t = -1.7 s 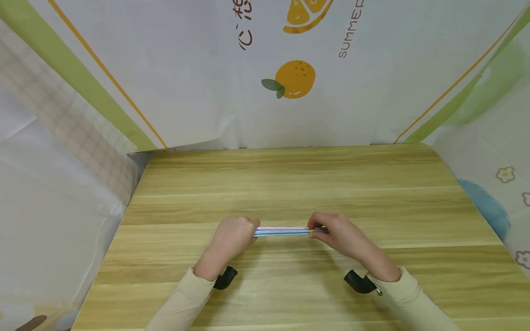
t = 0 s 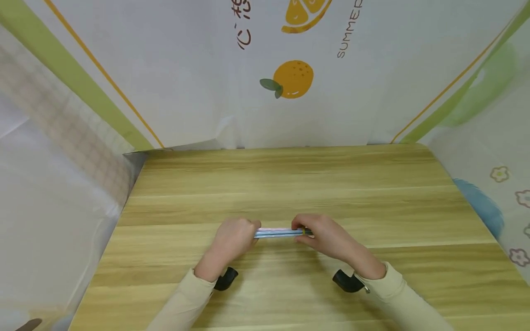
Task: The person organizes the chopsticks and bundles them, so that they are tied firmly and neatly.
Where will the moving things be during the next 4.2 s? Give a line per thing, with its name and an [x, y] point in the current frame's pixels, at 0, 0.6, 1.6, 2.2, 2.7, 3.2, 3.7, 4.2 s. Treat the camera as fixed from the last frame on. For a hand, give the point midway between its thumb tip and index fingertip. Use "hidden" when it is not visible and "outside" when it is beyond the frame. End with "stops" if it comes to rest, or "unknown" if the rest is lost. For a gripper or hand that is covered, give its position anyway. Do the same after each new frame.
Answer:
right hand: [290, 238] [301, 234] [296, 235] [284, 237] [292, 231] [297, 237] [293, 236] [286, 233]

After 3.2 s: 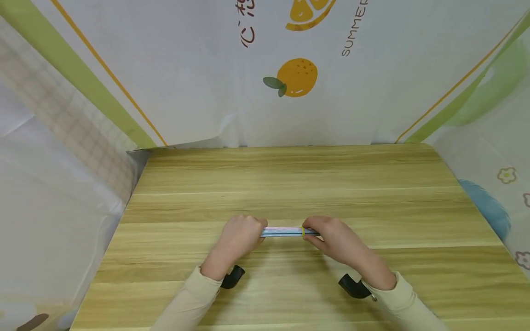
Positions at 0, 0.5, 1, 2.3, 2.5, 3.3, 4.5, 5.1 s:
yellow rubber band: [303, 232] [300, 232] [299, 232] [296, 229] [296, 229] hidden [288, 229] [285, 227]
right hand: [299, 237] [296, 236] [288, 232] [291, 230] [291, 230] [278, 229] [281, 231] [286, 229]

